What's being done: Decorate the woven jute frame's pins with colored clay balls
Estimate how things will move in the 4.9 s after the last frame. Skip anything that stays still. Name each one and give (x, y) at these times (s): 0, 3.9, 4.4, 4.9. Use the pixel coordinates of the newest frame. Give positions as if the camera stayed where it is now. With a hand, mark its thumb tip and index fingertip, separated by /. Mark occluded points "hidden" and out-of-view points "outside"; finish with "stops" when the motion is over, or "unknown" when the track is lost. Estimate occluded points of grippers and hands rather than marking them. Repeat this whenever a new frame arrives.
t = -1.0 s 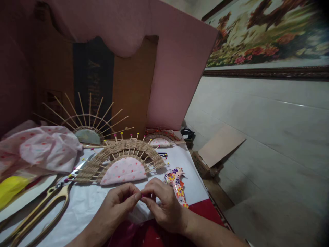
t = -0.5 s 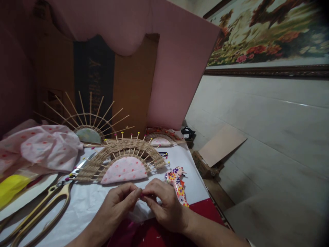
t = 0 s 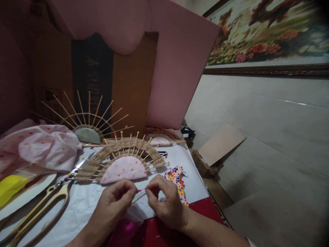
small lump of magenta clay: (139, 191) (131, 183) (131, 184) (135, 193)
left hand: (137, 187)/(133, 197) (136, 184)/(132, 182) (132, 177)/(128, 190) (135, 183)/(131, 199)
right hand: (148, 191)/(147, 193) (184, 133)/(184, 132) (145, 172)/(143, 171) (138, 192)/(137, 195)

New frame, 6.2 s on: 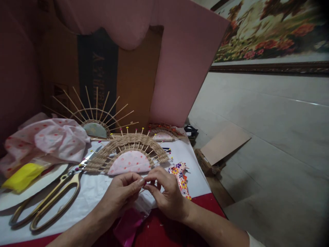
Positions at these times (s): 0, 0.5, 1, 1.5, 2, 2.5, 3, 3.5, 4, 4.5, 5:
small lump of magenta clay: (144, 183) (146, 178) (145, 182) (144, 184) (143, 186) (143, 181) (148, 186) (138, 177) (143, 184) (132, 181) (135, 182)
left hand: (145, 177)/(141, 188) (142, 184)/(145, 176) (141, 196)/(148, 170) (139, 203)/(150, 169) (142, 200)/(150, 166) (147, 179)/(142, 181) (145, 181)/(140, 186) (139, 172)/(142, 176) (145, 178)/(140, 189) (146, 177)/(142, 184) (144, 176)/(140, 183)
right hand: (146, 185)/(143, 184) (148, 181)/(146, 180) (147, 185)/(145, 184) (143, 194)/(142, 192) (147, 182)/(147, 179) (143, 188)/(142, 176) (147, 186)/(143, 188) (151, 172)/(149, 171) (145, 187)/(144, 182) (148, 187)/(144, 183) (149, 184)/(145, 184)

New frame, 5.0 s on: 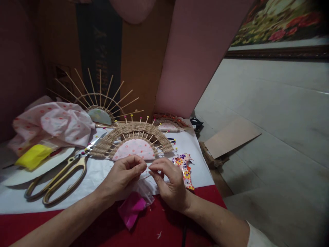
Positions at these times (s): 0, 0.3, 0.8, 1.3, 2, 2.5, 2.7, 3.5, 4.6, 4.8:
small lump of magenta clay: (139, 169) (141, 170) (142, 164) (142, 163) (142, 167) (141, 169) hidden hidden hidden hidden
left hand: (148, 164)/(143, 170) (145, 159)/(146, 165) (144, 159)/(150, 162) (145, 160)/(147, 160) (150, 165)/(149, 167) (149, 170)/(151, 168) (146, 172)/(149, 174) (148, 169)/(149, 167) (143, 174)/(148, 179) (140, 174)/(143, 178)
right hand: (152, 171)/(149, 171) (151, 172)/(149, 172) (153, 170)/(151, 173) (160, 162)/(157, 162) (156, 163)/(156, 169) (152, 166)/(152, 170) (150, 168)/(149, 174) (153, 165)/(154, 173) (149, 173)/(150, 177) (148, 174)/(146, 177)

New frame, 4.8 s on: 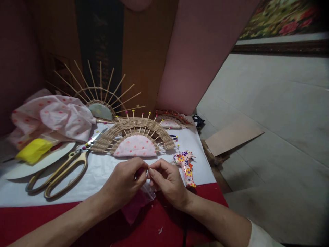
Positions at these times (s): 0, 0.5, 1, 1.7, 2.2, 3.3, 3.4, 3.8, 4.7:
small lump of magenta clay: hidden hidden hidden (150, 168) (145, 167) (142, 164) (143, 165) (143, 163) (145, 160)
left hand: (142, 170)/(145, 175) (149, 156)/(141, 168) (152, 163)/(148, 167) (151, 159)/(148, 176) (152, 168)/(149, 165) (149, 165)/(150, 160) (150, 168)/(148, 161) (150, 166)/(153, 159) (149, 161)/(150, 159)
right hand: (150, 171)/(148, 174) (163, 158)/(158, 164) (155, 163)/(155, 167) (150, 171)/(152, 170) (153, 171)/(159, 176) (151, 173)/(154, 179) stops

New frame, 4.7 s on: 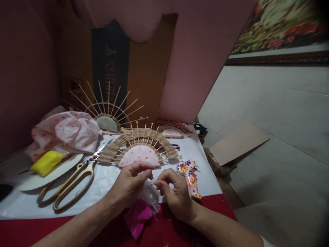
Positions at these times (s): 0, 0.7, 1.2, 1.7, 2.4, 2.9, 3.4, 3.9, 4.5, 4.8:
small lump of magenta clay: (150, 170) (152, 174) (154, 175) (155, 176) (155, 175) (156, 174) (156, 176) (156, 175) (156, 173) (160, 173)
left hand: (154, 170)/(154, 168) (155, 174)/(153, 171) (157, 173)/(153, 173) (158, 172)/(156, 180) (157, 172)/(151, 181) (156, 171)/(151, 182) (156, 171)/(149, 186) (158, 174)/(153, 179) (157, 173)/(152, 180) (153, 172)/(151, 174)
right hand: (157, 181)/(159, 187) (157, 177)/(156, 175) (157, 177)/(155, 178) (157, 178)/(156, 177) (158, 177)/(156, 177) (159, 176)/(158, 177) (160, 176)/(158, 178) (159, 176)/(159, 177) (156, 179)/(157, 172) (159, 175)/(158, 173)

